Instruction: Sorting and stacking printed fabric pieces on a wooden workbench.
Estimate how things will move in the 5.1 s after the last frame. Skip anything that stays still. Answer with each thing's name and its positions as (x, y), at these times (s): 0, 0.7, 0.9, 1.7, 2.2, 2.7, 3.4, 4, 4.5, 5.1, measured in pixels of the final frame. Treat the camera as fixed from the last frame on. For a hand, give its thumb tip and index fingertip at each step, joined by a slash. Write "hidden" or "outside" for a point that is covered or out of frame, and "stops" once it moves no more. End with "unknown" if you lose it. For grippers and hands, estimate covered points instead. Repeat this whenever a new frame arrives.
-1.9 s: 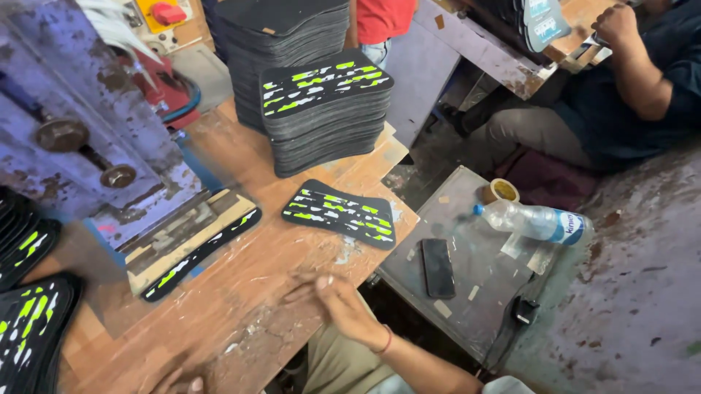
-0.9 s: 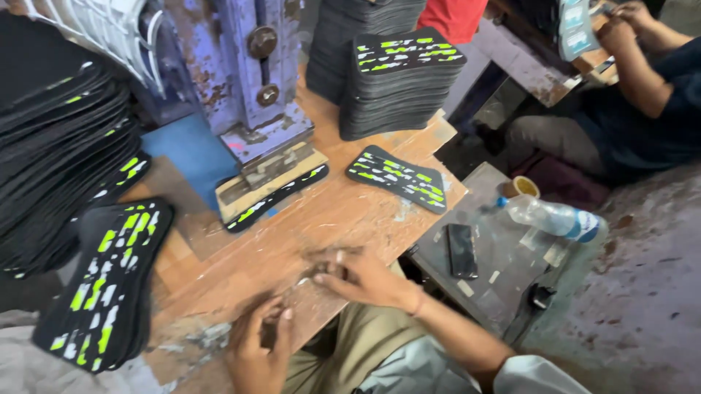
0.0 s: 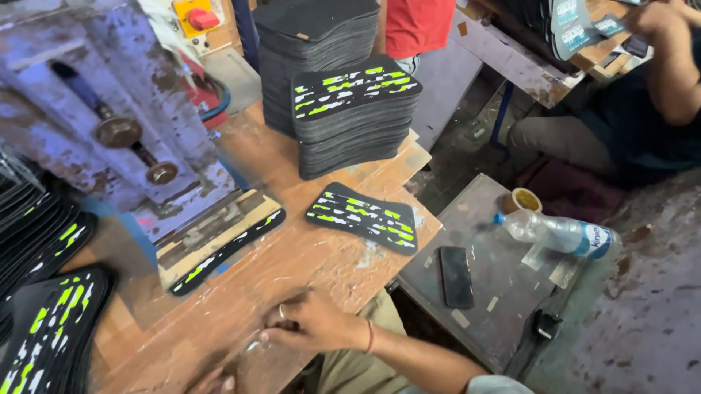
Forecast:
black fabric piece with green and white print: (363, 218) (363, 218) (363, 218) (363, 218) (363, 218) (363, 218) (363, 218) (363, 218) (363, 218) (322, 258)
left hand: (243, 357)/(224, 342) (271, 353)/(261, 338) (271, 354)/(261, 339) (280, 351)/(268, 336) (278, 358)/(274, 334) (273, 355)/(270, 328) (268, 356)/(264, 330) (236, 367)/(202, 349) (204, 374)/(188, 368) (193, 367)/(176, 358)
right hand: (266, 340)/(270, 333) (283, 375)/(278, 360) (282, 371)/(273, 356) (296, 365)/(260, 353) (294, 375)/(260, 364) (289, 382)/(257, 365) (286, 384)/(254, 362) (273, 381)/(252, 367) (275, 370)/(258, 360) (309, 298)/(306, 272)

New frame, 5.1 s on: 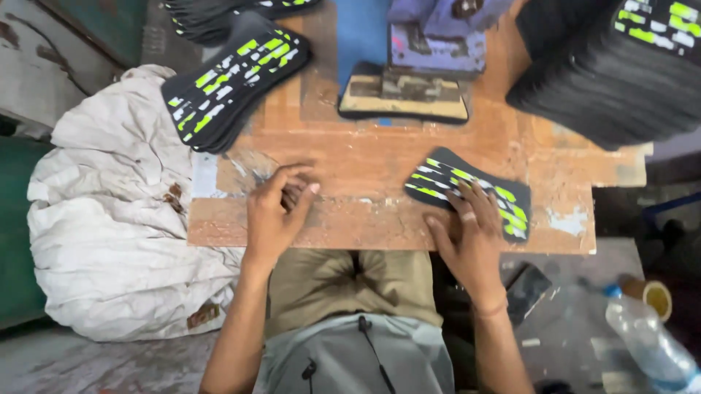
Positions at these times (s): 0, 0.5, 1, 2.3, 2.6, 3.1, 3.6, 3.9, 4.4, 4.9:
black fabric piece with green and white print: (403, 114) (403, 114) (414, 108) (331, 184) stops
black fabric piece with green and white print: (469, 194) (463, 188) (467, 180) (492, 187) stops
left hand: (317, 187)/(310, 170) (316, 181)/(308, 163) (355, 105)/(345, 77) (413, 147)/(376, 100) (457, 134)/(423, 96) (434, 123)/(392, 80) (431, 122)/(394, 78) (414, 114)/(379, 68) (420, 132)/(386, 80) (447, 148)/(430, 94)
right hand: (433, 216)/(450, 194) (436, 206)/(444, 188) (444, 196)/(451, 179) (472, 256)/(479, 258) (472, 257)/(484, 258) (471, 254)/(490, 243) (471, 250)/(485, 246) stops

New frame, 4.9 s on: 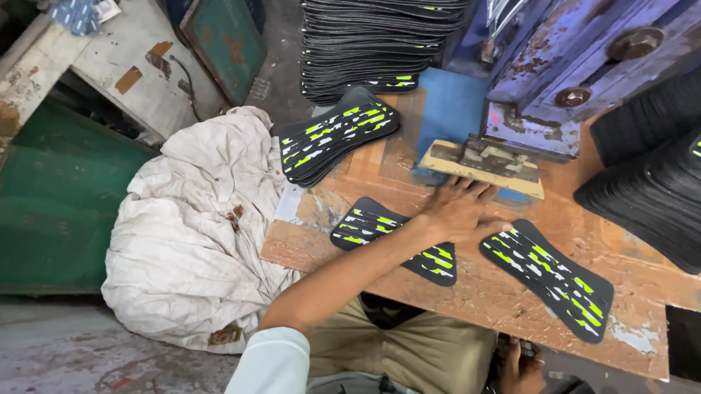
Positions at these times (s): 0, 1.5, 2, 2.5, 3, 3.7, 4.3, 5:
black fabric piece with green and white print: (390, 238) (390, 238) (390, 238) (385, 249) (317, 127) (334, 132) stops
black fabric piece with green and white print: (548, 278) (548, 278) (546, 276) (546, 276) (541, 269) (474, 184) (471, 188) (470, 189)
left hand: (507, 228)/(497, 177) (456, 215)/(434, 169) (455, 213)/(432, 166) (382, 257)/(381, 223) (312, 119)/(301, 117) (402, 172)/(415, 153) (392, 179)/(407, 158) (363, 224)/(362, 224)
right hand: (515, 339)/(523, 343) (527, 386)/(533, 373) (499, 264)/(517, 246) (498, 267)/(515, 247) (470, 294)/(507, 261) (420, 210)/(439, 176) (428, 218)/(440, 184) (440, 288)/(453, 260)

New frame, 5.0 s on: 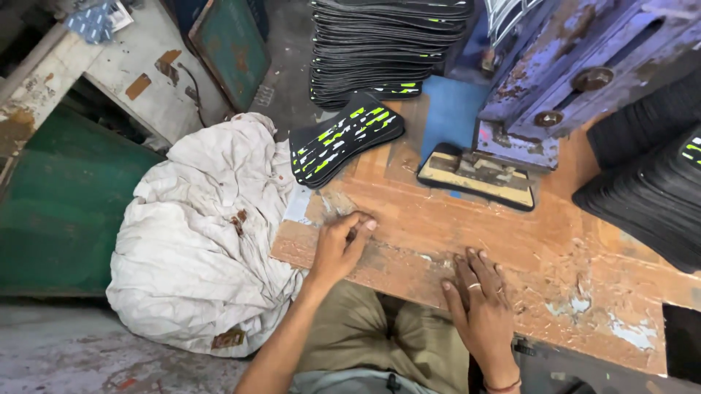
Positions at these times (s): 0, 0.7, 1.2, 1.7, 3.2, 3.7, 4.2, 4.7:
black fabric piece with green and white print: (476, 192) (476, 192) (476, 192) (476, 192) (403, 244) (398, 242) (401, 243) (336, 128)
left hand: (371, 222)/(370, 222) (371, 221)/(369, 220) (375, 221)/(371, 223) (383, 208)/(376, 189) (375, 240)/(370, 239) (374, 240)/(376, 235) (368, 234)/(370, 228) (305, 145)/(303, 128)

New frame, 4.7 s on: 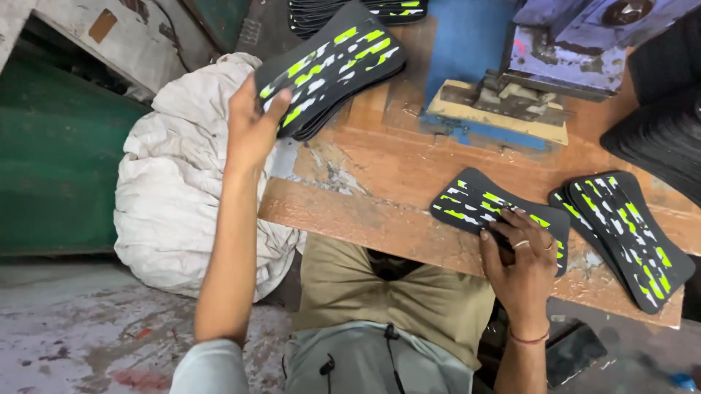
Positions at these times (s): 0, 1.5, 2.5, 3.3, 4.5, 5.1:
black fabric piece with green and white print: (326, 68) (341, 80) stops
black fabric piece with green and white print: (499, 219) (494, 139) (494, 139) (494, 139) (381, 185) (378, 184)
black fabric piece with green and white print: (630, 238) (631, 233) (505, 231) (498, 202) (494, 141) (490, 140)
left hand: (291, 91)/(287, 70) (382, 170)/(390, 146) (375, 181)/(371, 164) (421, 140)/(404, 98) (334, 192)/(334, 192) (330, 190)/(328, 193)
right hand: (485, 233)/(494, 226) (544, 225)/(573, 198) (474, 256)/(488, 231) (461, 224)/(477, 202) (426, 171)/(451, 130) (453, 249)/(468, 216)

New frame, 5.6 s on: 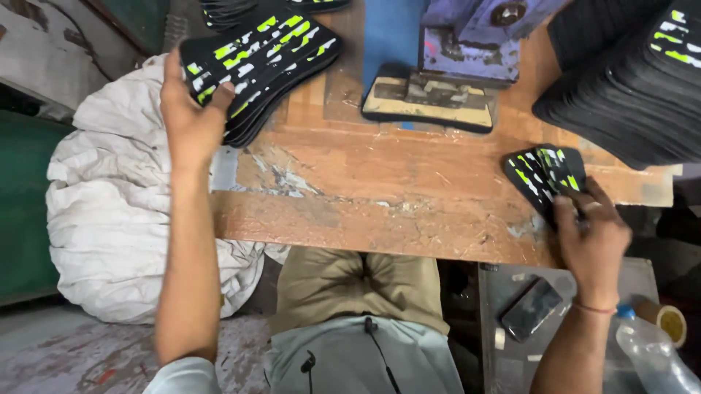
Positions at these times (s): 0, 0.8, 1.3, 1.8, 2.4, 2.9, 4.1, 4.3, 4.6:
black fabric piece with green and white print: (259, 57) (267, 75) (267, 75) (267, 75) (267, 75) (267, 75) hidden hidden hidden
black fabric piece with green and white print: (427, 120) (427, 120) (433, 114) (317, 191) (318, 185) (306, 161) (262, 66) stops
black fabric piece with green and white print: (567, 184) (452, 194) (450, 194) (436, 121) (431, 120) (431, 120) (431, 120) (434, 113) (418, 124)
black fabric piece with green and white print: hidden (560, 205) (560, 205) (560, 205) (560, 205) (560, 205) (448, 180) stops
left hand: (225, 86)/(194, 46) (343, 135)/(319, 99) (380, 118)/(378, 90) (272, 194)/(269, 198) (280, 190)/(277, 192) (261, 171)/(262, 164) (364, 124)/(341, 83) (377, 108)/(359, 68) (355, 139)/(360, 107)
right hand: (563, 202)/(575, 190) (422, 213)/(435, 194) (411, 222)/(424, 192) (379, 171)/(394, 120) (392, 214)/(403, 173) (432, 227)/(445, 192) (419, 209)/(432, 181) (418, 208)/(431, 181) (393, 237)/(412, 191)

